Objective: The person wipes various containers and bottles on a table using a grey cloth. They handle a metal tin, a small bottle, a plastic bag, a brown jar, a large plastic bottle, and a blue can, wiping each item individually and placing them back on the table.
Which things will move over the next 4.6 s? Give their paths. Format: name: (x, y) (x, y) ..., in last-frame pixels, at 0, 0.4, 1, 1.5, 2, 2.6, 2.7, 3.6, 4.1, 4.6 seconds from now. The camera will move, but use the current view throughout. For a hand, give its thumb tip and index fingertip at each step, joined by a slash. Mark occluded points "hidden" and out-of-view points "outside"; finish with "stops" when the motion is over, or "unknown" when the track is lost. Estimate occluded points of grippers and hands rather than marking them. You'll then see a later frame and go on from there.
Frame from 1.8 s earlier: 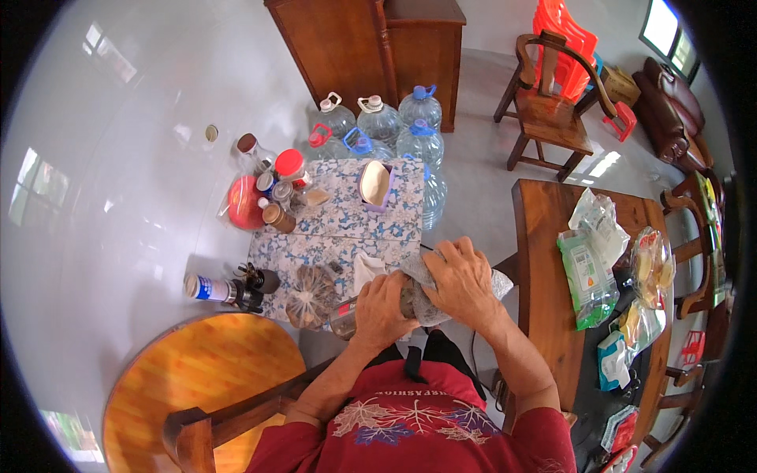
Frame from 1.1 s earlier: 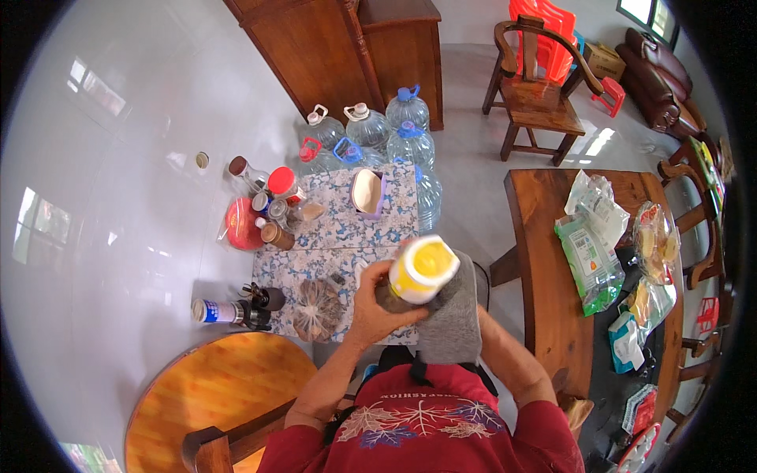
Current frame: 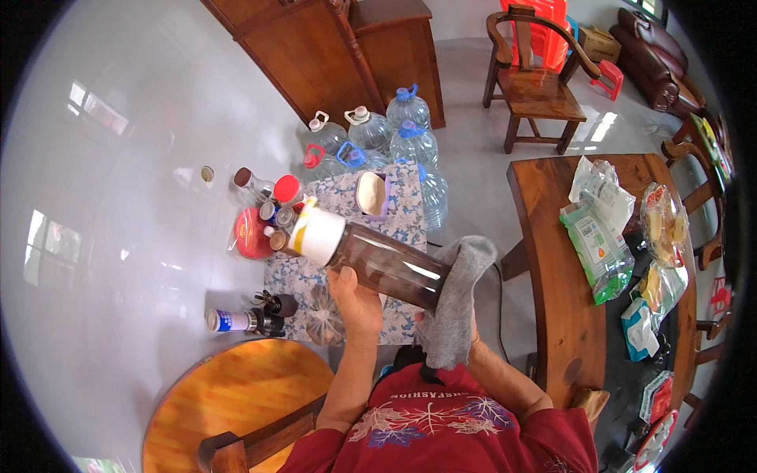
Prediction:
dark translucent bottle with white and yellow lid: (370, 258) (369, 276) (358, 282) (360, 280) (328, 259) (354, 278) (357, 275) (357, 278) (365, 275) (382, 291)
grey cloth: (457, 302) (465, 292) (450, 296) (393, 278) (364, 295) (433, 334) (432, 331) (439, 316) (482, 236) (430, 286)
left hand: (342, 270)/(341, 240) (333, 273)/(347, 249) (325, 281)/(343, 255) (389, 305)/(380, 270) (358, 294)/(372, 271) (307, 289)/(350, 247) (310, 286)/(344, 242) (335, 283)/(336, 256) (356, 277)/(330, 256) (400, 302)/(362, 259)
right hand: (449, 293)/(439, 277) (445, 281)/(435, 268) (428, 313)/(432, 289) (380, 284)/(381, 248) (367, 299)/(362, 248) (436, 328)/(426, 300) (437, 321)/(431, 301) (429, 292)/(423, 286) (487, 263)/(482, 249) (436, 289)/(423, 270)

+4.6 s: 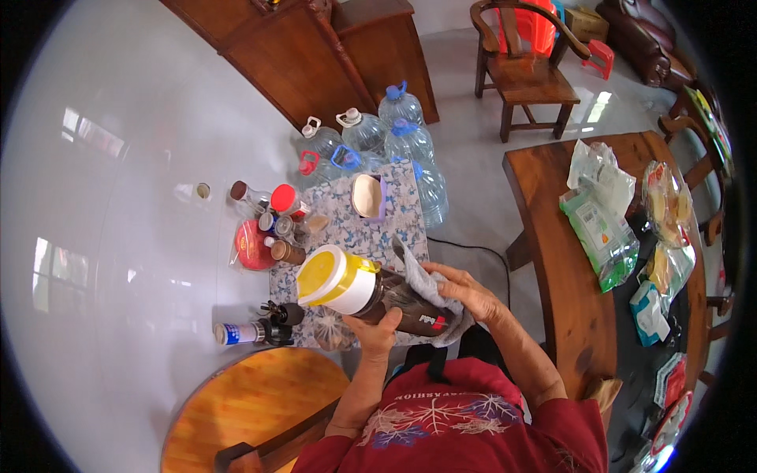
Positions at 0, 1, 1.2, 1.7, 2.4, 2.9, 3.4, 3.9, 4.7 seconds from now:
dark translucent bottle with white and yellow lid: (378, 297) (353, 279) (351, 280) (360, 268) (345, 263) (355, 272) (262, 276) (252, 283) (245, 278)
grey cloth: (428, 287) (372, 333) (394, 324) (437, 286) (348, 291) (432, 291) (406, 288) (385, 288) (380, 290)
left hand: (397, 307)/(357, 267) (327, 298)/(357, 261) (320, 296)/(349, 259) (348, 273)/(339, 251) (375, 297)/(356, 268) (368, 278)/(337, 254) (270, 273)/(252, 273) (262, 278)/(244, 283) (257, 272)/(237, 290)
right hand: (434, 291)/(420, 271) (402, 334)/(391, 290) (422, 330)/(419, 288) (444, 308)/(451, 272) (385, 294)/(381, 258) (432, 267)/(425, 262) (408, 271)/(407, 266) (390, 280)/(392, 276) (384, 278)/(386, 276)

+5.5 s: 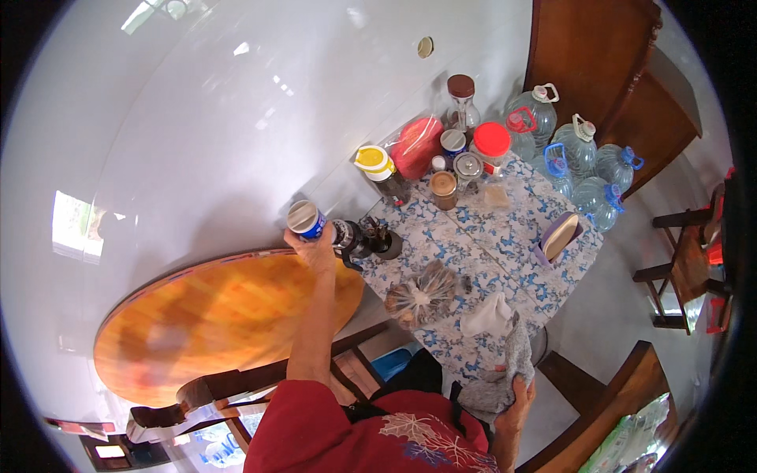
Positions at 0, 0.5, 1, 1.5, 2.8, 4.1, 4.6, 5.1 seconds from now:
grey cloth: (502, 374) (570, 353) (548, 406) (524, 411) (548, 460) (547, 439) (587, 419) (543, 450)
blue and lilac can: (310, 223) (484, 303) (520, 409) (546, 377) (544, 390) (541, 417) (539, 415) (542, 395)
left hand: (330, 222)/(296, 219) (478, 307)/(472, 268) (537, 377)/(547, 347) (520, 357)/(565, 338) (526, 402)/(545, 361) (533, 428)/(550, 372) (536, 421)/(558, 375) (531, 409)/(549, 373)
right hand: (522, 377)/(521, 360) (575, 390)/(583, 355) (579, 406)/(599, 383) (518, 421)/(556, 401) (526, 468)/(568, 459) (538, 444)/(563, 424) (578, 428)/(607, 408) (526, 455)/(568, 448)

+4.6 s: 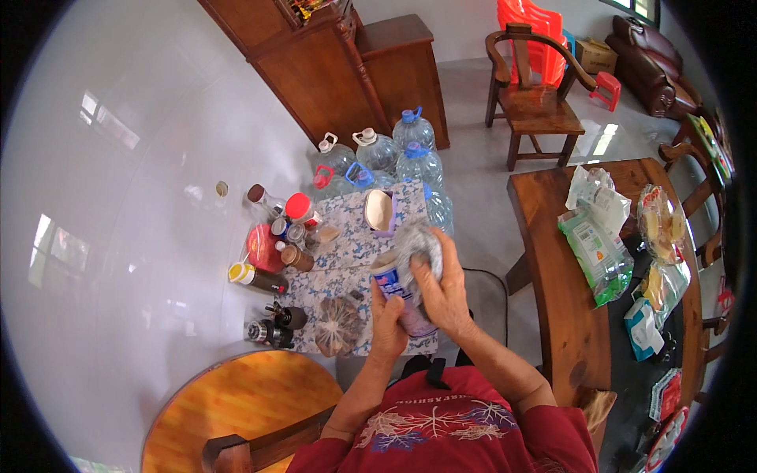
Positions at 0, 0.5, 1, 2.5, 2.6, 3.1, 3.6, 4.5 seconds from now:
grey cloth: (418, 252) (408, 297) (399, 322) (400, 303) (400, 293) (416, 312) (408, 255) (387, 303)
blue and lilac can: (399, 290) (384, 280) (370, 280) (350, 273) (353, 271) (373, 283) (400, 306) (433, 336)
left hand: (392, 292)/(391, 263) (380, 291)/(391, 269) (367, 291)/(377, 267) (335, 277)/(360, 261) (340, 278)/(365, 258) (348, 291)/(379, 266) (391, 318)/(383, 281) (442, 354)/(429, 302)
right hand: (418, 262)/(428, 232) (413, 314)/(418, 275) (408, 340)/(404, 309) (402, 329)/(404, 294) (400, 312)/(408, 274) (417, 331)/(421, 294) (409, 255)/(402, 238) (399, 306)/(380, 284)

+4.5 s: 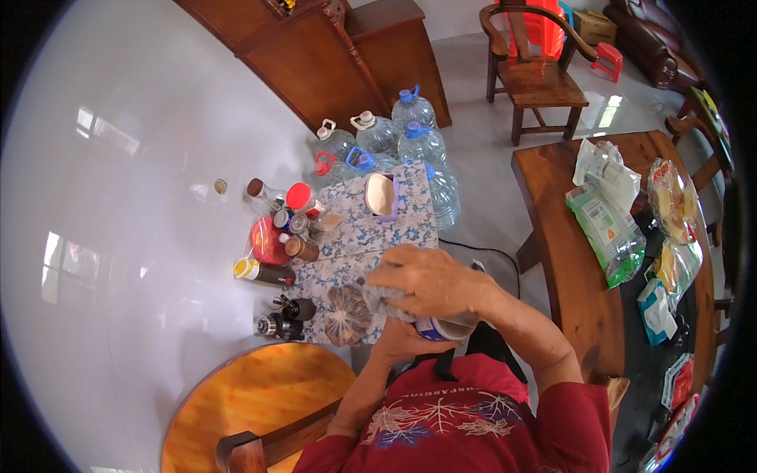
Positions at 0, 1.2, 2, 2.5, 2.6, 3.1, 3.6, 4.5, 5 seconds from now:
grey cloth: (384, 297) (461, 258) (423, 291) (387, 337) (416, 327) (379, 275) (399, 281) (424, 309) (445, 293)
blue and lilac can: (438, 326) (376, 289) (365, 273) (328, 274) (332, 280) (373, 304) (353, 290) (388, 283) (415, 288)
left hand: (447, 345)/(432, 291) (404, 311)/(360, 266) (343, 278)/(355, 254) (328, 282)/(337, 256) (333, 288)/(335, 254) (381, 315)/(374, 276) (348, 308)/(345, 264) (404, 302)/(384, 268) (443, 310)/(409, 266)
right hand: (398, 299)/(376, 277) (463, 274)/(454, 240) (420, 297)/(421, 263) (407, 349)/(386, 321) (424, 344)/(407, 313) (384, 291)/(370, 253) (402, 299)/(401, 268) (427, 314)/(424, 282) (451, 293)/(448, 258)

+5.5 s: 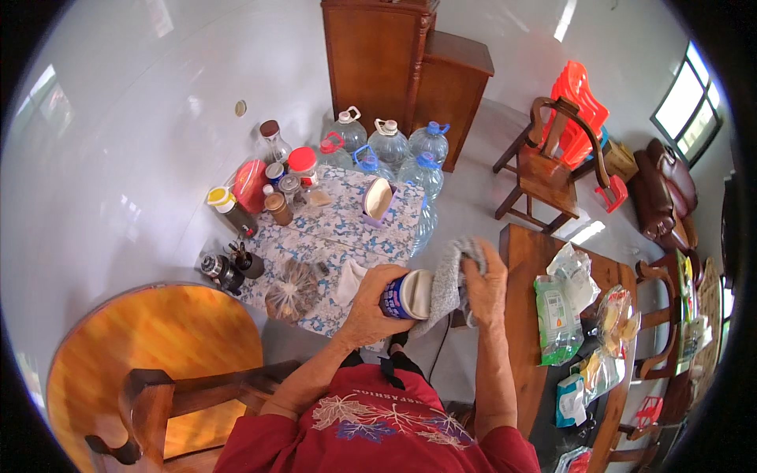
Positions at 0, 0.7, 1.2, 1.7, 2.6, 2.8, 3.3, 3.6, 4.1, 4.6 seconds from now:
grey cloth: (451, 281) (470, 269) (428, 286) (406, 288) (401, 331) (399, 325) (392, 323) (380, 319) stops
blue and lilac can: (403, 297) (390, 291) (396, 304) (385, 289) (383, 266) (375, 254) (299, 242) (272, 241) (261, 227) (261, 221)
left hand: (414, 319)/(409, 274) (407, 307)/(395, 264) (412, 326)/(404, 277) (402, 307)/(397, 266) (396, 276)/(374, 242) (390, 267)/(366, 236) (313, 246)/(289, 242) (285, 243)/(262, 243) (276, 229)/(251, 234) (282, 249)/(260, 259)
right hand: (465, 264)/(468, 244) (468, 270)/(467, 241) (429, 286)/(421, 266) (408, 308)/(392, 290) (431, 287)/(408, 277) (423, 287)/(398, 281) (399, 301)/(392, 295) (386, 299)/(379, 295) (396, 301)/(391, 299) (391, 295)/(386, 297)

